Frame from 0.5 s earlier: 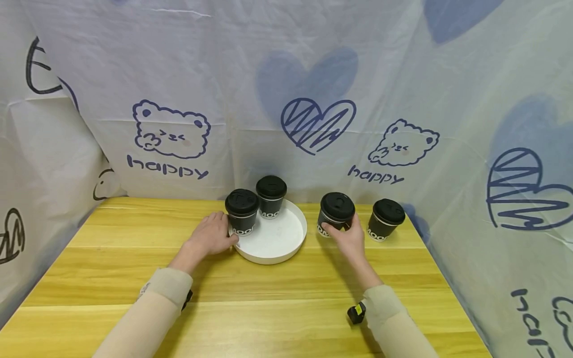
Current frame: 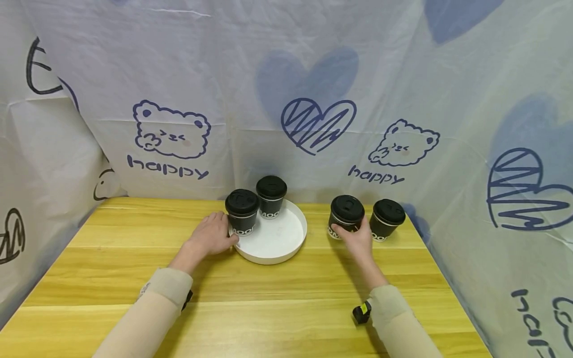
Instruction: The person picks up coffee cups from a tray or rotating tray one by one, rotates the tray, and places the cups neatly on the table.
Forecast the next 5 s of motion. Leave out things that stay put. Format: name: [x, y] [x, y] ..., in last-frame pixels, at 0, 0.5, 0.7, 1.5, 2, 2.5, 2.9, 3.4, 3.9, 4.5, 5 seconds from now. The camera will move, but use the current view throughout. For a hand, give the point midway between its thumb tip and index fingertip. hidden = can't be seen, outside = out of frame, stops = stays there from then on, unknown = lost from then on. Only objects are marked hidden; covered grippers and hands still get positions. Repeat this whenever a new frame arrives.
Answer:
right hand: [338, 216] [346, 216] [347, 215] [349, 217] [351, 222] [360, 225] [357, 217] [331, 211] [311, 216] [303, 222] [303, 223]

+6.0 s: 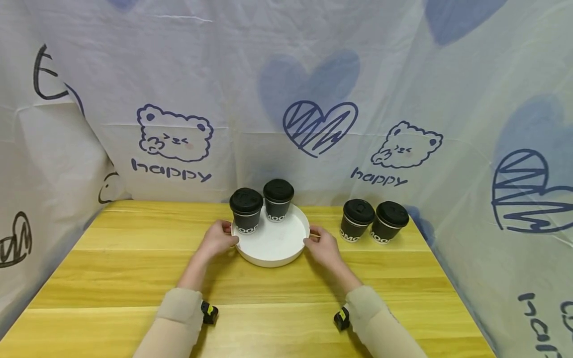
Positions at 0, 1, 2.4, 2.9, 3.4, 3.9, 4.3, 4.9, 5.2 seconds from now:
black lidded coffee cup: [278, 200] [281, 200] [287, 203] [289, 204] [291, 206] [292, 207] [293, 209] stops
black lidded coffee cup: [246, 210] [248, 207] [252, 203] [254, 201] [257, 200] [258, 199] [261, 198] stops

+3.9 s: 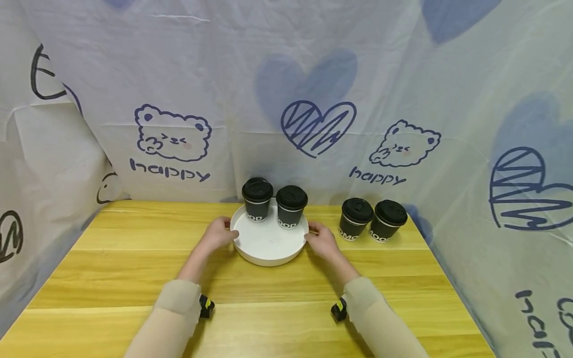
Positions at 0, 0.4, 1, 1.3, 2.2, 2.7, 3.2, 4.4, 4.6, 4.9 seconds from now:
black lidded coffee cup: [291, 207] [292, 208] [293, 210] [295, 212] [296, 216] stops
black lidded coffee cup: [257, 199] [260, 198] [261, 197] [264, 197] [269, 197] stops
right hand: [304, 226] [303, 229] [306, 224] [304, 222] [303, 229] [304, 229] [301, 219] [295, 214] stops

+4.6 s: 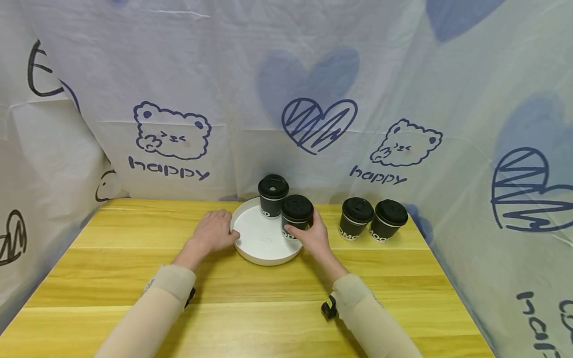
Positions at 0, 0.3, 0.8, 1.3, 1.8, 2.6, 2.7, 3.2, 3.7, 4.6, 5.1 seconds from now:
black lidded coffee cup: [296, 216] [297, 217] [296, 216] [296, 215] [298, 212] [312, 215] [314, 216] [324, 221] [336, 230] [361, 238] [376, 243]

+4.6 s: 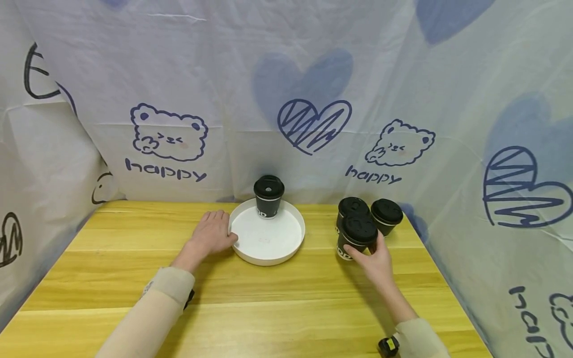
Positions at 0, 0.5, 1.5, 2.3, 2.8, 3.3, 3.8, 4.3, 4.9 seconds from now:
black lidded coffee cup: [356, 237] [372, 241] [394, 246] [402, 247] stops
right hand: [350, 232] [364, 237] [387, 240] [395, 242] [398, 241] [400, 226] [380, 207] [342, 204] [316, 209]

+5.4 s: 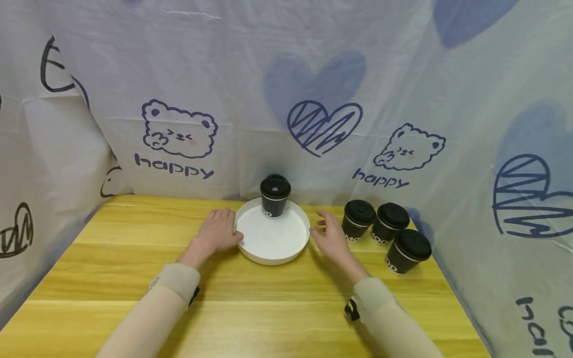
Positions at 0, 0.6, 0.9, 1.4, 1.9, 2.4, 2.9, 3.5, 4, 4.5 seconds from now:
black lidded coffee cup: [275, 196] [275, 196] [275, 196] [276, 196] [278, 196] [280, 197] [282, 196] [285, 198] stops
right hand: [311, 217] [306, 222] [305, 224] [304, 225] [305, 228] [305, 228] [308, 218] [307, 220] [306, 223] [306, 227]

